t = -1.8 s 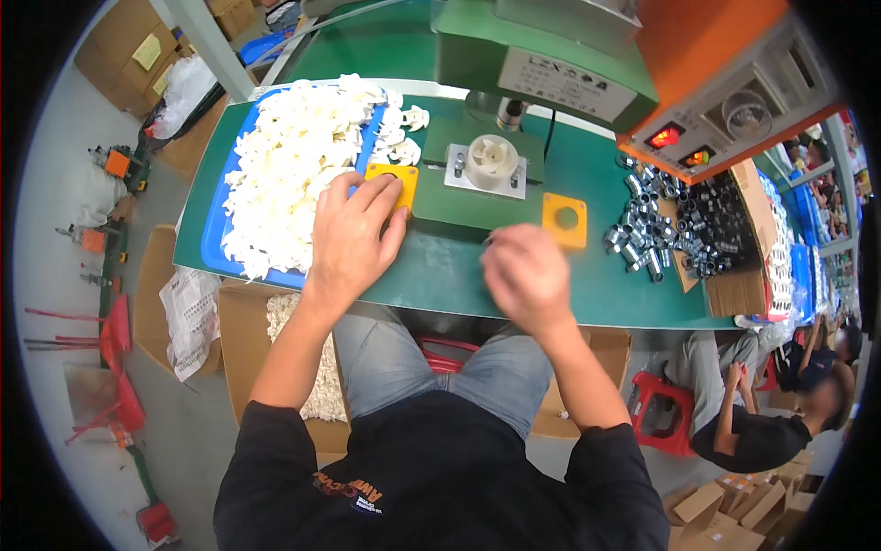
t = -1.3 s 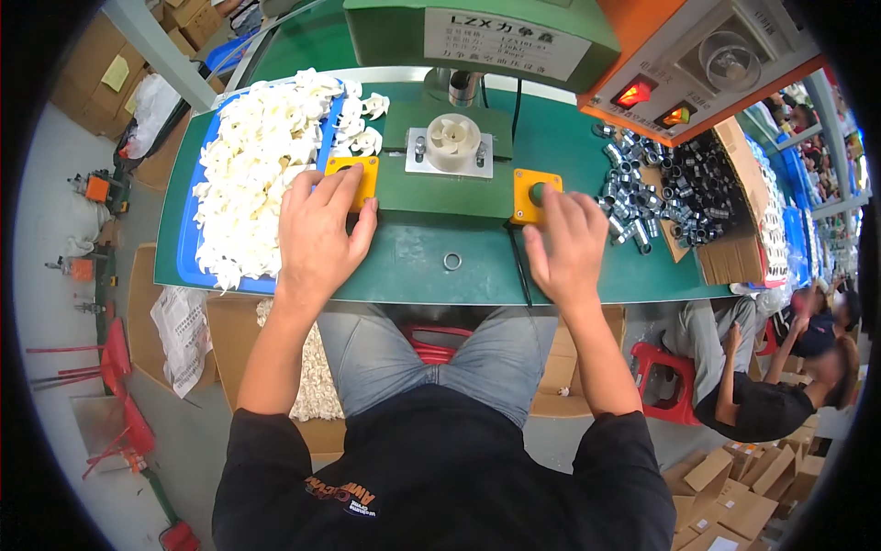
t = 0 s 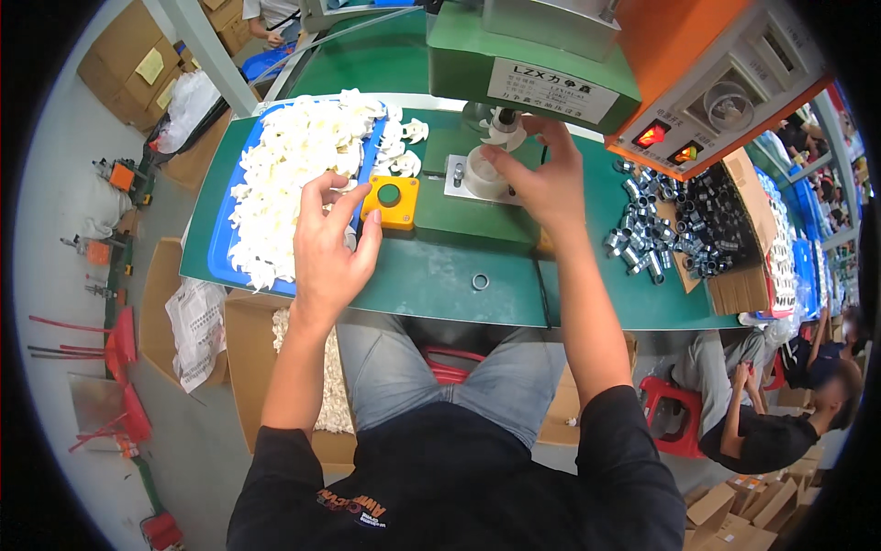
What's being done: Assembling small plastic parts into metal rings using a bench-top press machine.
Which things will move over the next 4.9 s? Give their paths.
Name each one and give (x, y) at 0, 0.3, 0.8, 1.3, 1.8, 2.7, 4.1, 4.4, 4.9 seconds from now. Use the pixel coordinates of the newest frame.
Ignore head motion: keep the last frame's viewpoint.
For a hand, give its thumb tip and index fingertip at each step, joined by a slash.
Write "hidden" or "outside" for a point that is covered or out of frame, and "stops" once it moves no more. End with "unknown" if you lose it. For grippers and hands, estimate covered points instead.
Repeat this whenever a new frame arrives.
white plastic part: (504, 135) (498, 132) (568, 221) hidden hidden hidden hidden hidden hidden
metal ring: (505, 120) (502, 117) (574, 217) hidden hidden hidden hidden hidden hidden
left hand: (371, 215)/(366, 187) (389, 215)/(385, 187) (450, 266)/(450, 246) (374, 191)/(368, 174) (327, 171)/(320, 149) (488, 183)/(475, 155) (414, 209)/(408, 188) (412, 222)/(400, 185) (409, 213)/(399, 196)
right hand: (484, 152)/(515, 115) (485, 150)/(508, 112) (566, 243)/(573, 205) (581, 343)/(577, 320) (480, 292)/(476, 279) (531, 188)/(559, 150) (564, 241)/(580, 220) (554, 248)/(572, 223) (557, 245)/(571, 224)

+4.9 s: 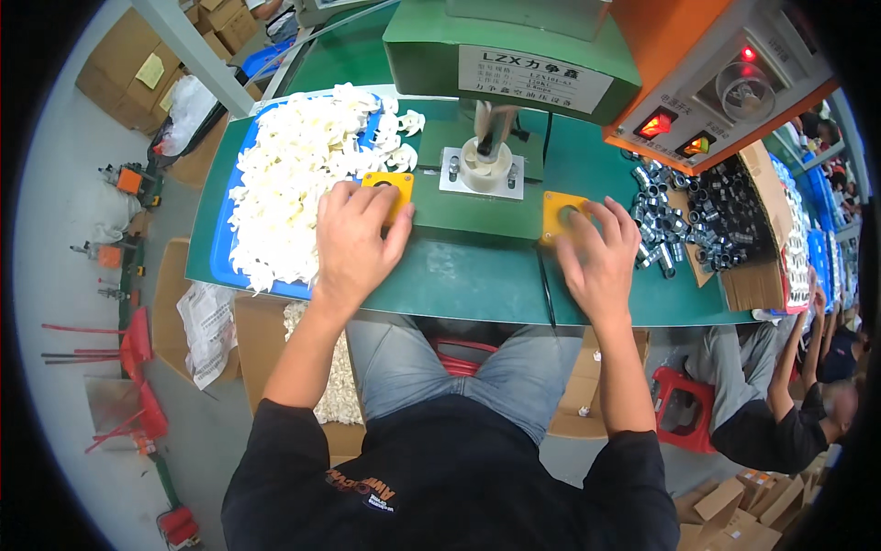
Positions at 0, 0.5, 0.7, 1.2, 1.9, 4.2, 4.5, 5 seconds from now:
metal ring: (486, 149) (486, 149) (499, 116) (570, 177) hidden hidden hidden hidden
white plastic part: (485, 160) (485, 160) (501, 130) (573, 185) hidden hidden hidden hidden
white plastic part: hidden hidden hidden (439, 129) (489, 156) hidden hidden (494, 165)
left hand: (405, 210)/(395, 193) (355, 169)/(361, 159) (351, 162)/(358, 142) (428, 141)/(427, 114) (486, 171)/(480, 145) (555, 132)/(538, 148) (514, 207)/(506, 187) (248, 331)/(246, 325)
right hand: (563, 240)/(577, 218) (507, 194)/(543, 144) (487, 172)/(528, 117) (556, 192)/(575, 165) (624, 264)/(640, 250) (621, 117)/(619, 107) (608, 150)/(620, 132) (660, 227)/(673, 203)

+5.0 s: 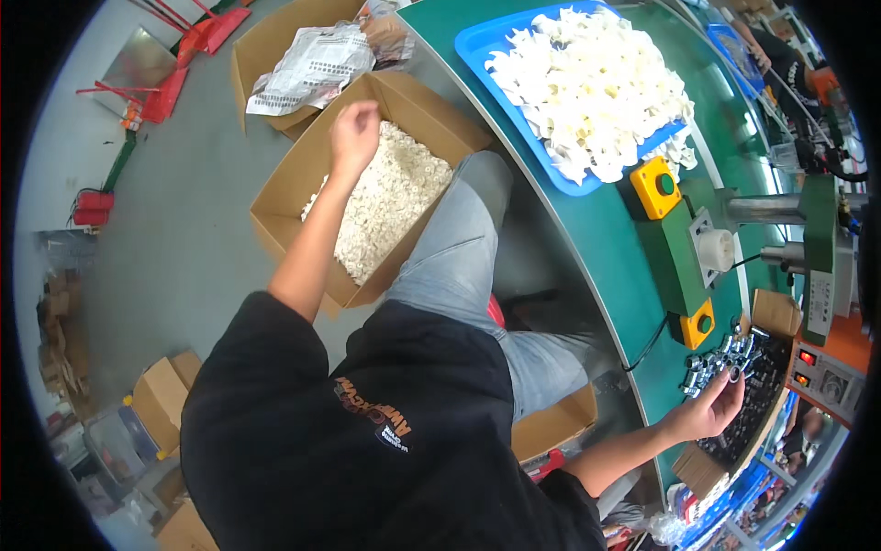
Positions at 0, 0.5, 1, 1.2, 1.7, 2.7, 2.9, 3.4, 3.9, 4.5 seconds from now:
metal ring: (735, 375) (703, 351) (692, 336) (699, 336) (711, 325) (762, 251) stops
white plastic part: hidden hidden hidden hidden hidden (595, 218) (589, 210) (638, 165) hidden hidden
left hand: (379, 111)/(382, 105) (558, 155)/(565, 116) (542, 149)/(549, 131) (540, 148)/(549, 131) (537, 148)/(542, 134) (527, 175)/(561, 166) (544, 188)/(563, 176) (540, 177)/(562, 166) (599, 214)/(631, 212) (637, 211)/(658, 190)
right hand: (725, 375)/(741, 371) (687, 351)/(710, 350) (668, 335)/(691, 335) (671, 332)/(693, 331) (685, 311)/(705, 312) (582, 257)/(610, 239) (570, 229)/(590, 213) (625, 181)/(645, 175) (629, 178)/(648, 168) (673, 316)/(698, 321)

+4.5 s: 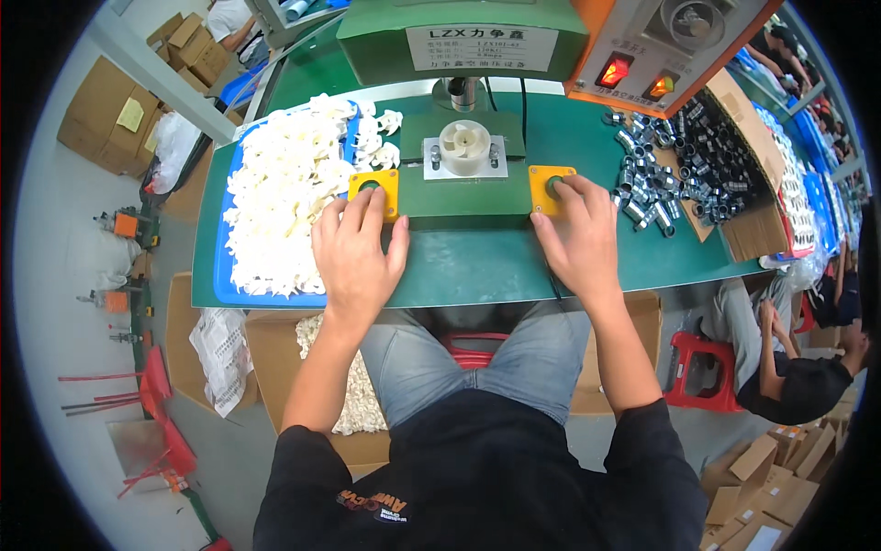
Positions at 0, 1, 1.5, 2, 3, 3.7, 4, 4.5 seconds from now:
white plastic part: (464, 141) (472, 111) (465, 118) hidden hidden hidden hidden hidden
metal ring: (463, 96) (470, 96) (486, 115) hidden hidden hidden hidden hidden
metal ring: hidden hidden hidden hidden (538, 126) (464, 105) stops
metal ring: hidden hidden hidden hidden (537, 139) (469, 134) (486, 138) hidden
left hand: (395, 220)/(380, 190) (393, 257)/(384, 225) (432, 251)/(433, 222) (362, 214)/(356, 184) (350, 230)/(352, 198) (307, 212)/(305, 195) (316, 213)/(319, 191) (329, 203)/(335, 183)
right hand: (536, 217)/(560, 186) (451, 149)/(489, 94) (452, 129)/(478, 104) (664, 266)/(678, 231) (540, 135)/(542, 124) (475, 117)/(469, 116) (485, 131)/(485, 122) (482, 246)/(473, 228)

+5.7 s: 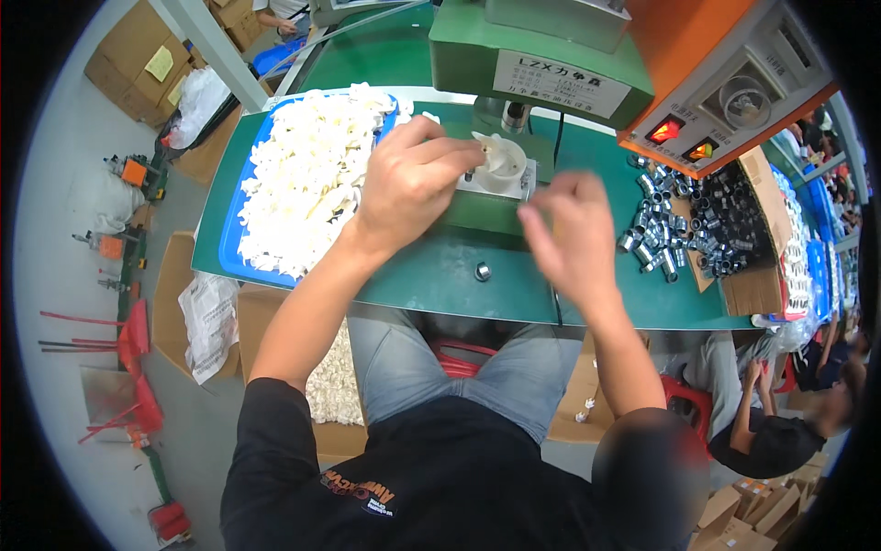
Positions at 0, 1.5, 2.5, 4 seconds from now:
left hand: (452, 168)/(474, 156) (389, 212)/(406, 188) (338, 192)/(334, 163) (473, 177)/(472, 166)
right hand: (523, 214)/(534, 206) (559, 252)/(584, 220) (500, 166)/(532, 127) (647, 383)/(677, 332)

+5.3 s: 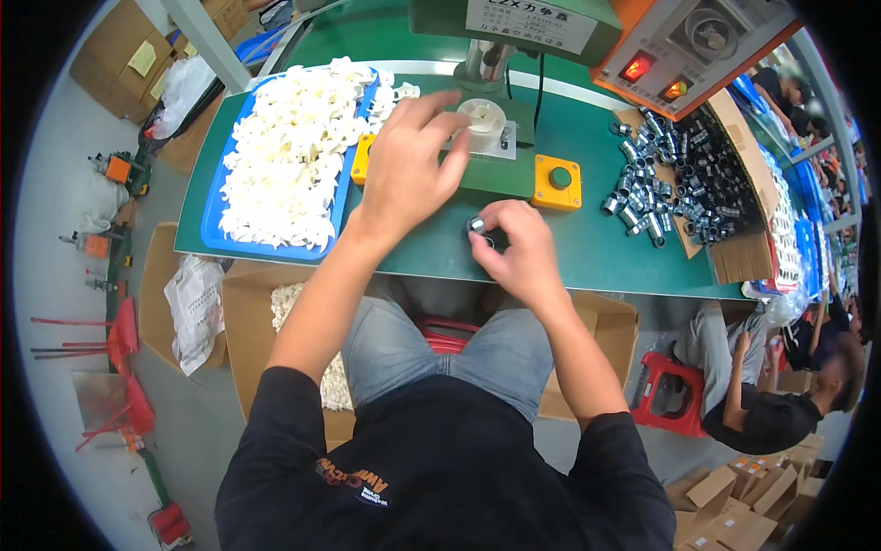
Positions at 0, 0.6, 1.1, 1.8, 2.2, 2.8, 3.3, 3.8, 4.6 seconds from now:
metal ring: (476, 225) (512, 200) (445, 232) stops
dark metal ring: hidden (473, 193) (445, 109) (441, 93) (488, 83) (488, 73) stops
left hand: (462, 139)/(462, 126) (469, 208)/(466, 183) (449, 125)/(435, 103) (445, 110)/(432, 88) (494, 97)/(471, 81) (494, 90)/(472, 76) (386, 142)/(380, 129) (387, 171)/(383, 156) (369, 183)/(393, 149)
right hand: (479, 236)/(491, 227) (493, 217)/(510, 210) (464, 198)/(476, 182) (483, 123)/(479, 116) (492, 142)/(488, 113) (486, 114)/(485, 101) (493, 121)/(489, 107) (497, 116)/(503, 118) (578, 219)/(573, 185)

